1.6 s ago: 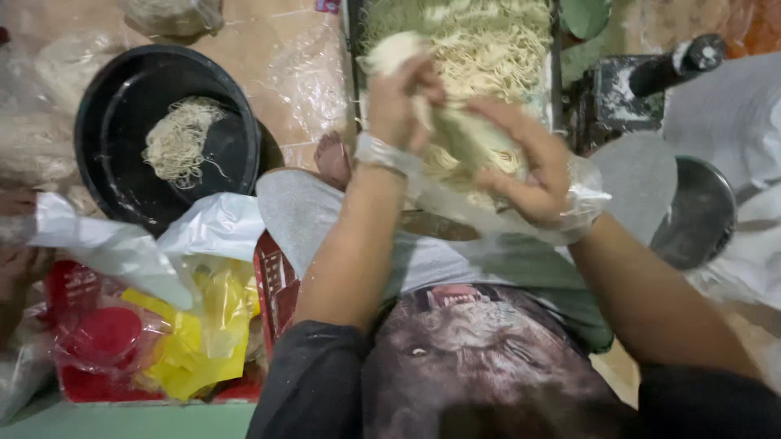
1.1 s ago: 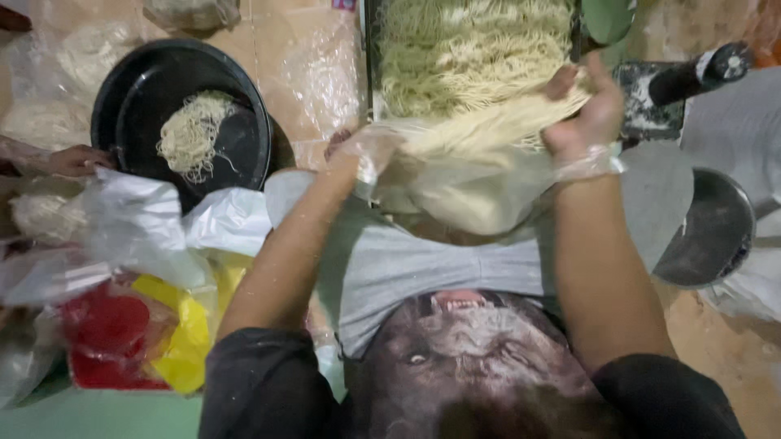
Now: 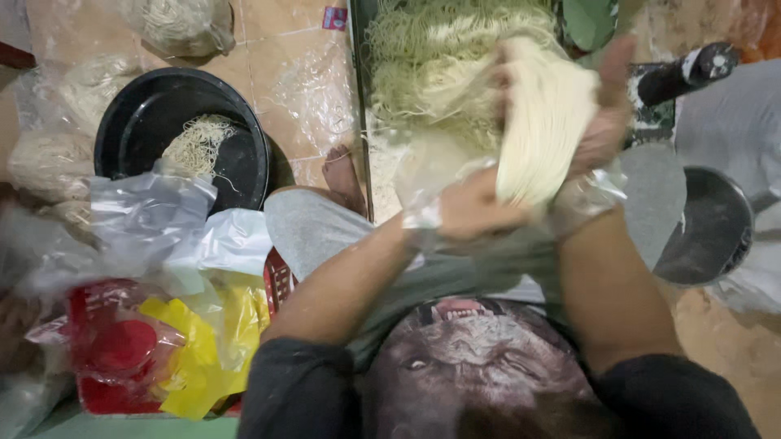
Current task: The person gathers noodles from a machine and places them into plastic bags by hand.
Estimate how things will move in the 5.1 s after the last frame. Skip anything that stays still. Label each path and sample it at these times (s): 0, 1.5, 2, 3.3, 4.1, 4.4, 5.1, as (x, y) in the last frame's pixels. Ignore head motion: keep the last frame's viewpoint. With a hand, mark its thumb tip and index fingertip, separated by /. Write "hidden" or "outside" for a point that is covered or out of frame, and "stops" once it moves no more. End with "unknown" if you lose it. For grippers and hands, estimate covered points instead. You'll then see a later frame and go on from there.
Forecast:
clear plastic bag: (488, 213) (521, 217) (481, 199) (476, 194) (496, 191) (510, 226) (456, 186)
bunch of long pale noodles: (539, 122) (578, 116) (482, 58) (530, 100) (442, 78) (558, 124) (404, 120)
left hand: (536, 214)/(538, 195) (545, 209)/(567, 150) (432, 112)/(497, 87) (461, 158)/(467, 125) (451, 56)/(451, 61) (507, 233)/(524, 202) (302, 75)/(365, 55)
right hand: (633, 47)/(514, 63) (713, 46)/(551, 38) (459, 82)/(513, 49) (522, 85)/(526, 106) (603, 120)/(518, 80) (656, 47)/(552, 48) (509, 189)/(502, 182)

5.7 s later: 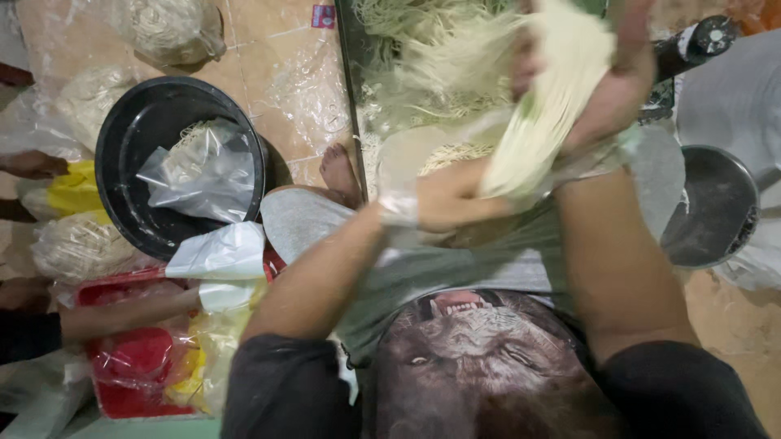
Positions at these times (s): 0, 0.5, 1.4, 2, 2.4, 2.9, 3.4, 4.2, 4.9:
clear plastic bag: (470, 183) (453, 181) (465, 202) (455, 191) (456, 172) (464, 177) (466, 157) (459, 174) (480, 152)
bunch of long pale noodles: (549, 104) (479, 49) (522, 94) (436, 87) (414, 83) (438, 137) (457, 95) (452, 92) (485, 46)
left hand: (508, 207)/(524, 172) (432, 80)/(474, 65) (523, 170)/(525, 130) (412, 67)/(477, 69) (422, 66)/(424, 90) (431, 176)/(400, 170) (380, 7)/(345, 0) (447, 80)/(428, 87) (472, 101)/(471, 21)
right hand: (590, 88)/(585, 14) (456, 65)/(456, 63) (593, 46)/(480, 62) (409, 142)/(416, 144) (538, 157)/(533, 146) (498, 168)/(482, 155) (538, 14)/(583, 24) (450, 79)/(475, 84) (485, 93)/(480, 36)

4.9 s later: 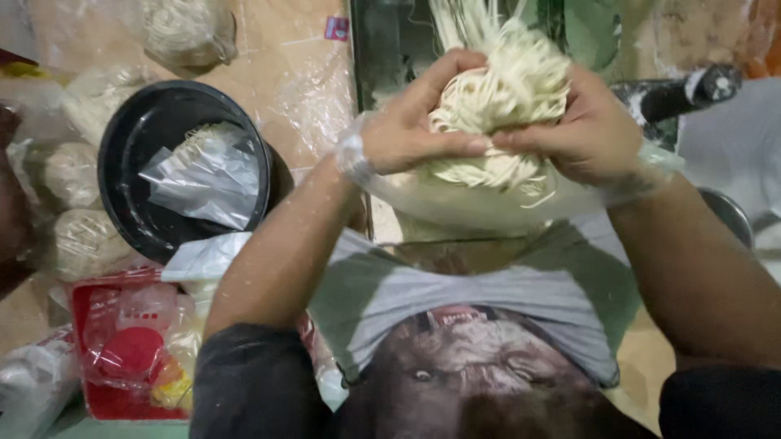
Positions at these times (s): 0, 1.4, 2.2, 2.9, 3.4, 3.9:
clear plastic bag: (488, 205) (438, 196) (461, 190) (470, 159) (451, 162) (463, 178)
bunch of long pale noodles: (500, 104) (440, 116) (442, 152) (448, 123) (437, 119) (434, 141)
left hand: (484, 157)/(488, 78) (423, 142)/(429, 103) (424, 149)/(415, 152) (422, 109)/(418, 81) (409, 163)/(408, 145) (417, 174)/(416, 182)
right hand: (497, 149)/(495, 92) (442, 126)/(454, 102) (516, 192)/(514, 168) (527, 75)/(512, 63) (491, 140)/(485, 130) (478, 189)/(474, 156)

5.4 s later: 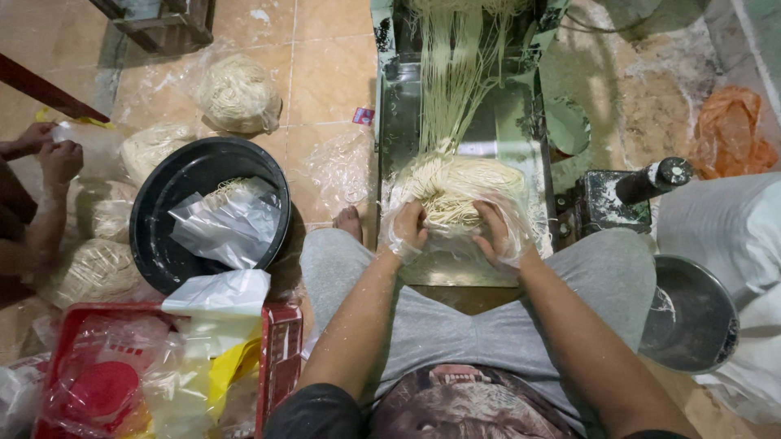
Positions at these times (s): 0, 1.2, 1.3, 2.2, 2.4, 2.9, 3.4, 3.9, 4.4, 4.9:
clear plastic bag: (458, 219) (458, 223) (458, 222) (457, 223) (458, 224) (458, 223) (477, 240) (484, 265) (480, 251) (461, 246)
bunch of long pale noodles: (454, 189) (454, 191) (454, 191) (454, 192) (454, 192) (454, 192) (453, 191) (461, 201) (463, 176) (465, 191)
left hand: (426, 240)/(423, 225) (428, 239)/(424, 227) (428, 239)/(425, 226) (427, 239)/(424, 227) (428, 240)/(425, 226) (427, 239)/(425, 227) (451, 227)/(444, 213) (470, 229)/(454, 183) (486, 190)/(478, 181) (423, 267)/(426, 239)
right hand: (477, 248)/(475, 211) (473, 250)/(475, 211) (473, 249)/(475, 210) (474, 250)/(476, 211) (473, 249)/(476, 210) (472, 249)/(475, 210) (494, 240)/(477, 235) (464, 212)/(466, 178) (486, 179)/(477, 187) (515, 138)/(507, 146)

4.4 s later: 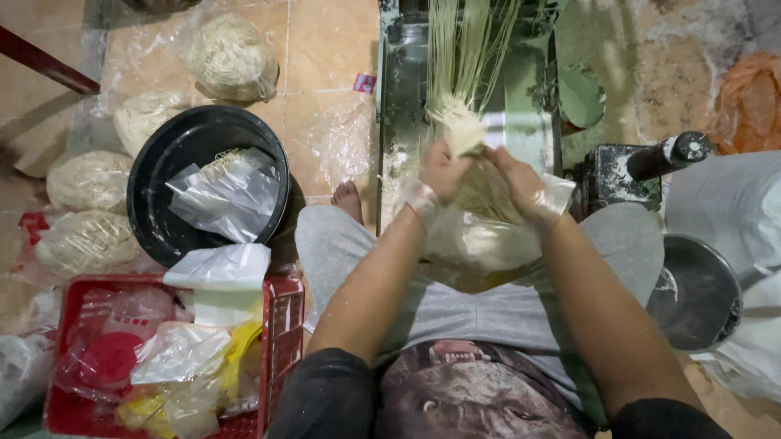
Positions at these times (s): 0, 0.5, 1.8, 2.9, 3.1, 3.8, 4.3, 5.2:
clear plastic bag: (486, 232) (466, 227) (468, 216) (474, 230) (475, 244) (472, 252) (454, 237) (452, 231)
bunch of long pale noodles: (470, 152) (471, 169) (472, 145) (476, 175) (474, 201) (468, 214) (454, 200) (470, 180)
left hand: (494, 168)/(486, 159) (426, 249)/(429, 219) (457, 129)/(438, 107) (463, 183)/(470, 140) (441, 217)/(458, 176) (424, 234)/(446, 212) (434, 248)/(464, 234) (418, 202)/(422, 189)
right hand: (495, 156)/(485, 165) (527, 112)/(519, 120) (505, 124)/(543, 112) (484, 180)/(491, 159) (506, 233)/(508, 195) (498, 212)/(491, 199) (422, 189)/(465, 181) (489, 144)/(502, 112)

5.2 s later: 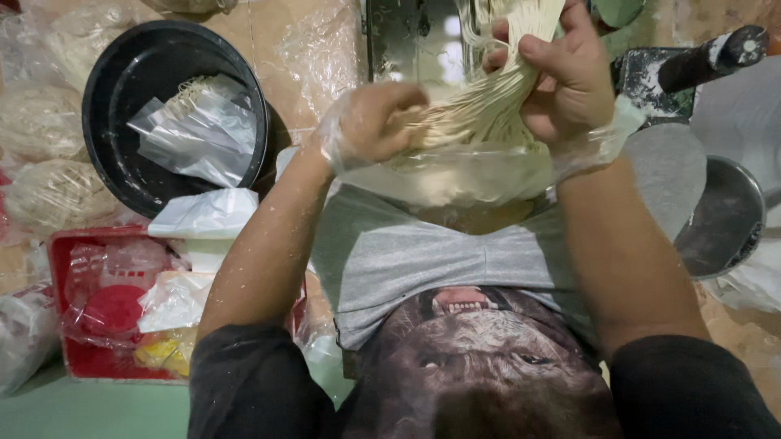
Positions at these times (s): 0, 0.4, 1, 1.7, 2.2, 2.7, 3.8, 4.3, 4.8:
clear plastic bag: (464, 171) (478, 168) (473, 165) (496, 155) (482, 158) (508, 119) (491, 155) (499, 144) (501, 136)
bunch of long pale noodles: (488, 104) (514, 104) (494, 86) (459, 111) (454, 109) (470, 88) (469, 113) (471, 106) (478, 107)
left hand: (422, 135)/(425, 117) (494, 162)/(510, 125) (445, 81)/(478, 65) (442, 121)/(443, 108) (438, 94)/(419, 83) (414, 29)/(392, 47) (457, 103)/(451, 98) (427, 67)/(404, 43) (442, 59)/(443, 22)
right hand: (518, 53)/(537, 2) (547, 65)/outside (480, 73)/(495, 45) (574, 166)/(544, 155) (511, 145)/(495, 116) (661, 56)/(632, 7) (566, 175)/(558, 145) (595, 151)/(573, 74) (559, 74)/(566, 61)

